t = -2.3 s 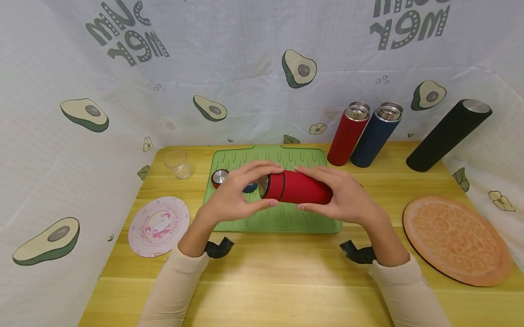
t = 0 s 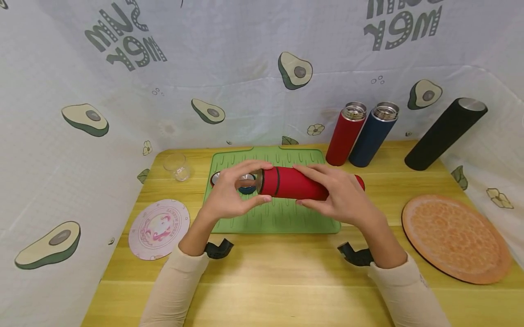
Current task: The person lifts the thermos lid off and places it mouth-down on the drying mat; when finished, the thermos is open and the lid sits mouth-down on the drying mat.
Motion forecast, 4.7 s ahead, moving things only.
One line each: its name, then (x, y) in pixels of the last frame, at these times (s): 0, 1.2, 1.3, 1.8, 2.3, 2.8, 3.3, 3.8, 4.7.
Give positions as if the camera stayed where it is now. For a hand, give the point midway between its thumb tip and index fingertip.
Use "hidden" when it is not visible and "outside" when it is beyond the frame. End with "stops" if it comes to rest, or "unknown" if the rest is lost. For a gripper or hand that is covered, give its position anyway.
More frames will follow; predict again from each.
red thermos body: (319, 185) (321, 184) (321, 184) (322, 184) (321, 186) (323, 186) (323, 186) (323, 186) (327, 178)
left hand: (281, 184) (281, 183) (282, 180) (282, 175) (284, 186) (284, 178) (285, 184) (285, 185) (279, 171)
right hand: (306, 187) (311, 186) (311, 186) (311, 187) (312, 188) (311, 189) (313, 189) (313, 189) (321, 180)

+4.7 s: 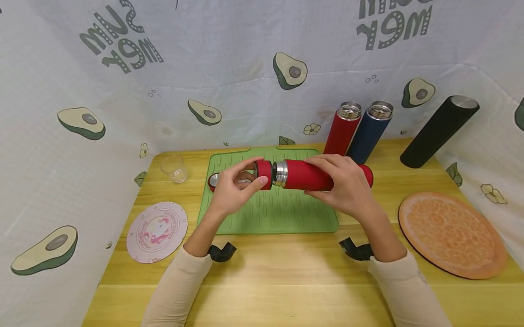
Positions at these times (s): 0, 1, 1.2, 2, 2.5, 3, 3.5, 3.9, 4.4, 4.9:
red thermos body: (323, 176) (374, 147) (388, 141) (396, 135) stops
red lid with steel top: (264, 174) (266, 167) (266, 168) (270, 178) (272, 182) stops
left hand: (275, 170) (277, 166) (278, 169) (282, 177) (283, 180) (284, 180) (285, 182) (287, 181) (295, 182) (303, 181)
right hand: (317, 179) (385, 143) (401, 136) (417, 125) (412, 125) (411, 124) (416, 128) (432, 131) (455, 133) (454, 128)

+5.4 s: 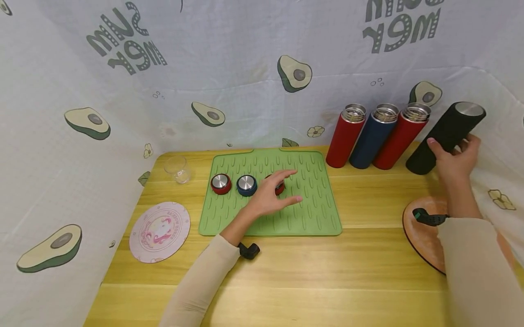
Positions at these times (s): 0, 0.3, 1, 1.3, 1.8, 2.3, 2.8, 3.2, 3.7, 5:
black thermos body: (441, 143) (444, 144) (387, 164) (361, 170) (324, 180) (310, 188) (309, 191) (316, 192) (315, 187) (312, 188)
black lid with steel top: (468, 114) (466, 112) (378, 126) (341, 139) (288, 168) (270, 184) (268, 187) (267, 188) (265, 183) (267, 183)
left hand: (309, 185) (307, 184) (288, 177) (282, 176) (283, 176) (290, 185) (288, 189) (285, 189) (281, 179) (280, 185)
right hand: (459, 134) (460, 136) (399, 150) (369, 159) (328, 181) (310, 191) (307, 193) (305, 195) (301, 189) (309, 191)

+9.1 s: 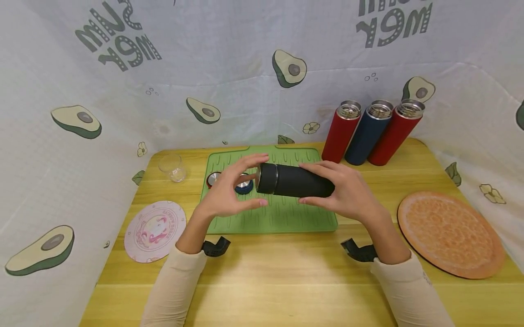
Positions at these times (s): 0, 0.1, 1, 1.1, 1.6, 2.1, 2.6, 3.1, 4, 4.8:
black thermos body: (309, 183) (309, 183) (309, 184) (309, 184) (310, 184) (309, 181) (337, 161) (395, 143) (434, 132) hidden
black lid with steel top: (267, 178) (267, 180) (266, 179) (266, 180) (266, 181) (268, 178) (263, 171) (271, 169) (295, 177) hidden
left hand: (278, 180) (278, 185) (276, 177) (277, 183) (277, 184) (276, 174) (273, 170) (284, 167) (309, 175) unknown
right hand: (311, 187) (310, 187) (311, 188) (311, 188) (311, 189) (315, 184) (347, 166) (406, 139) (450, 126) unknown

